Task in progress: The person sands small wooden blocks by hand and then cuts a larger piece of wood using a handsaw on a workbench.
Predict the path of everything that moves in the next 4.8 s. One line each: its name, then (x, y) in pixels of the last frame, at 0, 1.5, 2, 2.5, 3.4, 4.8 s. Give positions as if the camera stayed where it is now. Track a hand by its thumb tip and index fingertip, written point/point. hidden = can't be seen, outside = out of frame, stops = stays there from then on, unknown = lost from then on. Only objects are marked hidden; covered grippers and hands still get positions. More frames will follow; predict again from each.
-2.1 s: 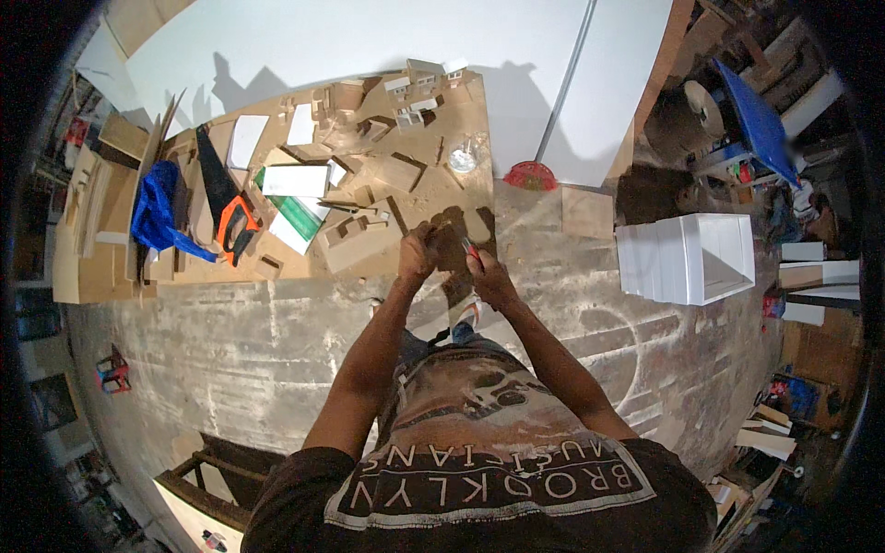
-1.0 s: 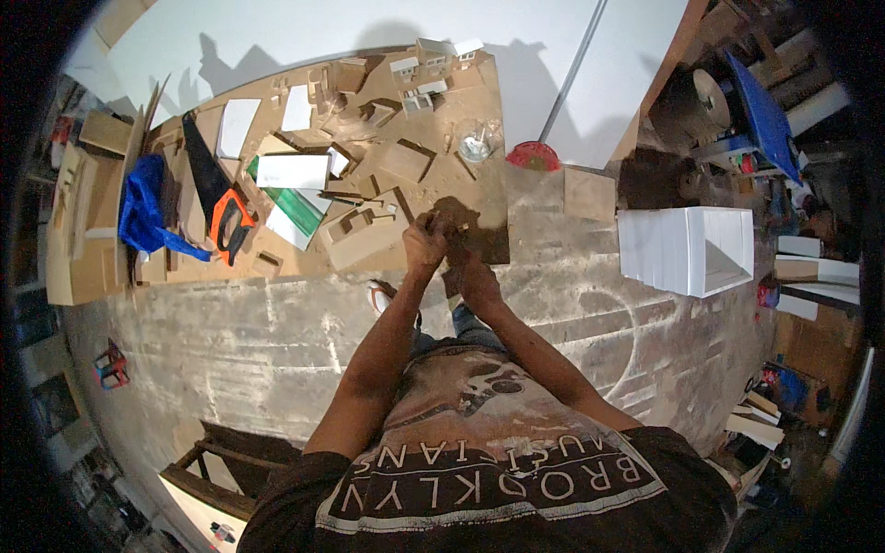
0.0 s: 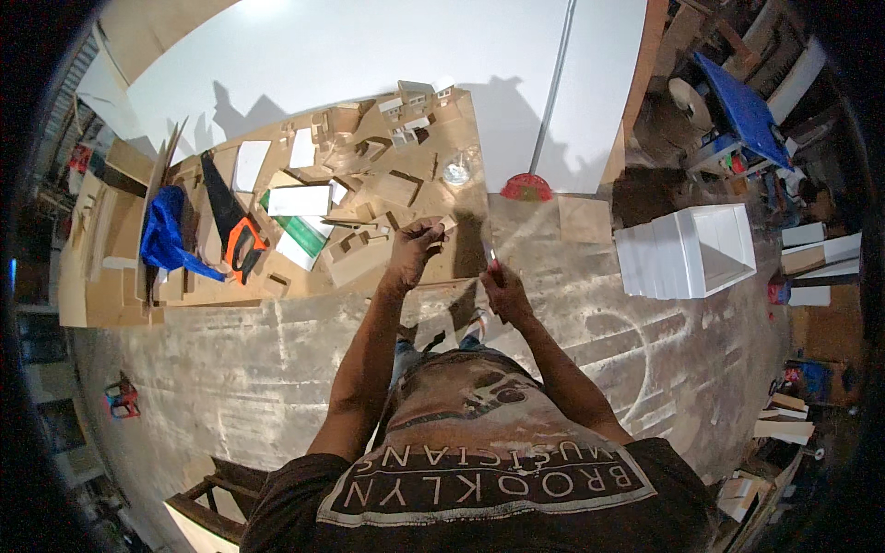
red utility knife: (495, 268) (516, 258) (505, 251) (495, 265) (477, 266) (476, 271)
small wooden block: (447, 224) (476, 258) (464, 249) (453, 254) stops
left hand: (438, 224)/(442, 225) (476, 253)/(477, 258) (466, 258)/(461, 246) (454, 253)/(457, 245) (458, 257)/(461, 250) (461, 258)/(460, 253)
right hand: (483, 273)/(484, 273) (500, 257)/(499, 261) (494, 247)/(492, 254) (490, 275)/(490, 261) (475, 272)/(478, 271) (472, 276)/(475, 271)

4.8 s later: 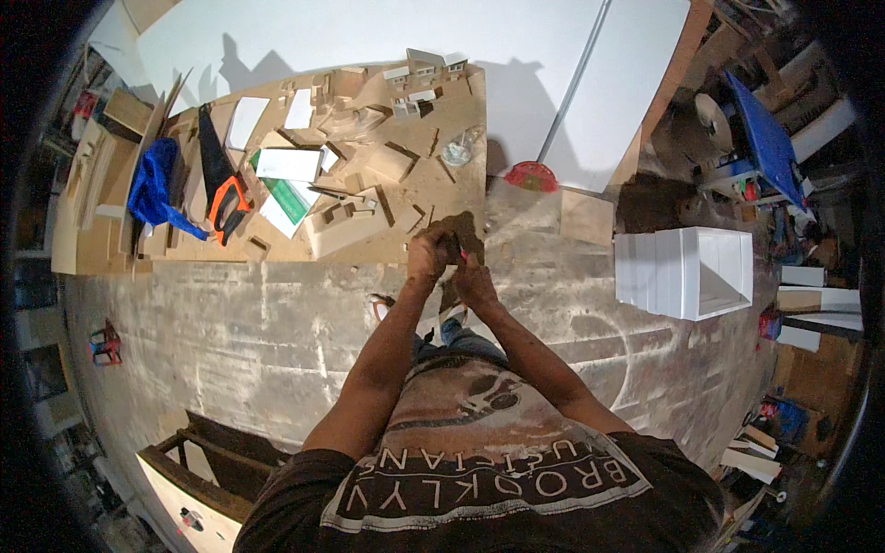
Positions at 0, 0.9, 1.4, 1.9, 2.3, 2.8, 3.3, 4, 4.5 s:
red utility knife: (465, 257) (478, 251) (477, 248) (495, 257) (505, 240) (499, 235) (494, 237) (474, 255) (471, 256)
small wooden block: (447, 241) (446, 241) (445, 243) (447, 229) (466, 233) (468, 240) (467, 239) (447, 241) (443, 237)
left hand: (449, 242)/(450, 236) (445, 243)/(450, 232) (447, 244)/(451, 236) (453, 236)/(453, 224) (458, 225)/(462, 221) (459, 233)/(462, 227) (455, 235)/(463, 240) (450, 246)/(456, 236) (447, 243)/(451, 238)
right hand: (459, 261)/(463, 257) (474, 251)/(478, 247) (477, 254)/(479, 248) (493, 265)/(501, 266) (492, 241)/(488, 241) (481, 237)/(478, 238) (481, 246)/(476, 239) (469, 264)/(473, 252) (468, 255)/(468, 255)

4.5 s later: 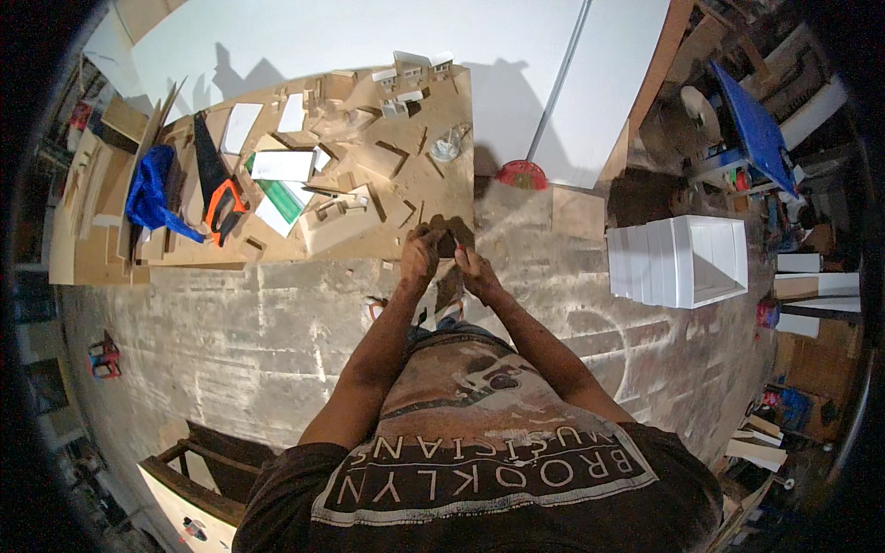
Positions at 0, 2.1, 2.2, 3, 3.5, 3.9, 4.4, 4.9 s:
red utility knife: (460, 250) (485, 235) (486, 236) (500, 227) (488, 216) (470, 218) (482, 231) (494, 233)
small wooden block: (433, 234) (453, 235) (452, 235) (469, 232) (442, 221) (440, 226) (452, 236) (464, 236)
left hand: (437, 239)/(441, 235) (452, 243)/(453, 230) (455, 245)/(454, 231) (469, 240)/(470, 225) (445, 228)/(445, 209) (430, 224)/(439, 218) (443, 228)/(450, 224) (458, 243)/(456, 227)
right hand: (458, 249)/(458, 250) (468, 235)/(465, 241) (469, 236)/(466, 241) (485, 228)/(481, 229) (473, 218)/(470, 215) (444, 225)/(454, 216) (467, 235)/(470, 226) (473, 238)/(474, 237)

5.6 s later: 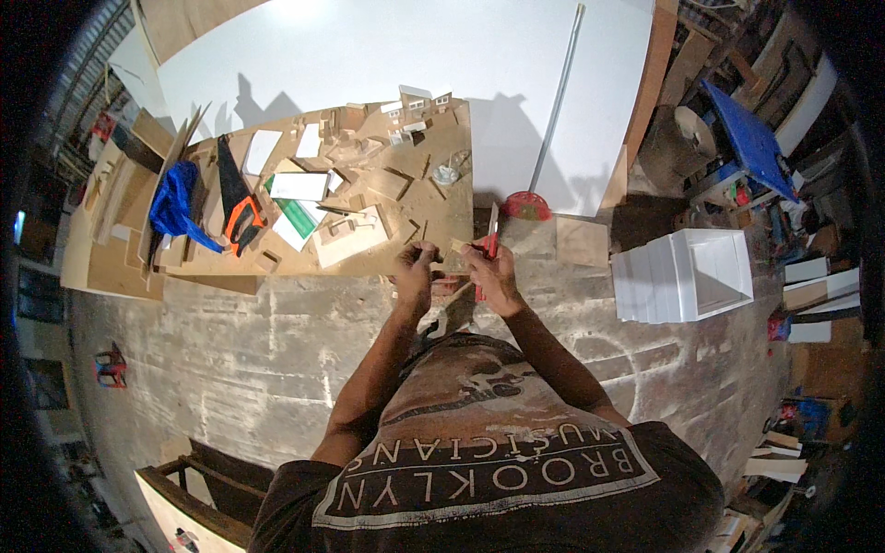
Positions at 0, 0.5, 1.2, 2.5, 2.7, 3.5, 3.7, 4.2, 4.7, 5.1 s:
red utility knife: (488, 249) (489, 252) (479, 260) (451, 277) (452, 275) (455, 276) (454, 275) (472, 278) (454, 256) (466, 279)
small wooden block: (458, 246) (461, 251) (448, 247) (444, 264) (446, 262) (448, 262) (448, 261) (438, 259) (432, 271) (432, 292)
left hand: (435, 243)/(438, 249) (449, 247)/(450, 246) (447, 249)/(447, 248) (446, 258)/(442, 264) (450, 257)/(448, 262) (449, 259)/(447, 261) (448, 257)/(446, 260) (444, 259)/(447, 253) (428, 273)/(434, 260) (438, 297)/(440, 285)
right hand: (466, 253)/(473, 251) (469, 254)/(472, 253) (465, 261)/(461, 265) (446, 285)/(447, 281) (449, 285)/(450, 277) (449, 291)/(451, 280) (447, 280)/(451, 278) (462, 272)/(464, 280) (438, 254)/(440, 268) (443, 279)/(443, 283)

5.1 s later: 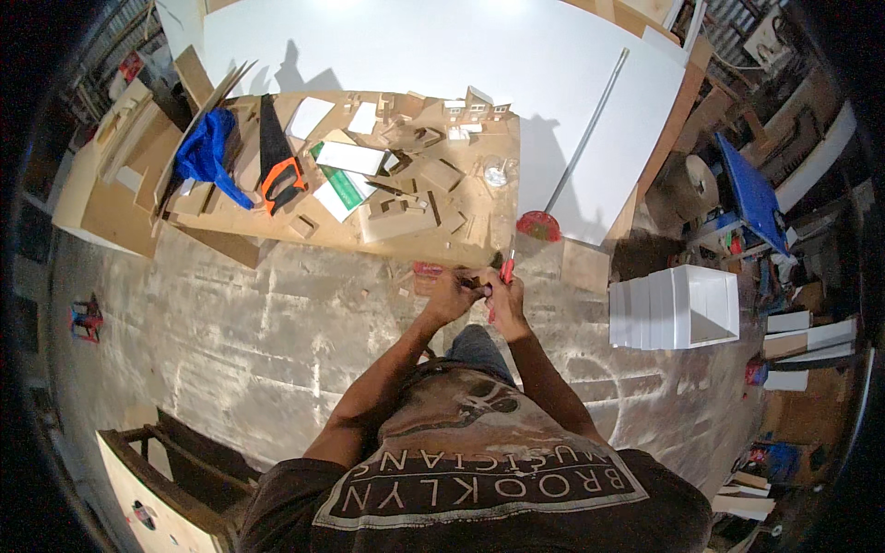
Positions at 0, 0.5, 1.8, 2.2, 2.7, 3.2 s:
red utility knife: (506, 272) (504, 263) (486, 203) (490, 200) (490, 212) (486, 210)
small wooden block: (473, 281) (453, 254) (468, 230) (487, 227) (501, 243) (476, 248)
left hand: (480, 285)/(482, 274) (447, 253)/(453, 249) (466, 228)/(465, 228) (495, 231)/(492, 231) (502, 240)/(502, 240) (476, 247)/(469, 246)
right hand: (485, 269)/(483, 274) (494, 265)/(494, 267) (480, 206)/(475, 199) (491, 222)/(495, 227) (506, 221)/(508, 234) (502, 231)/(493, 222)

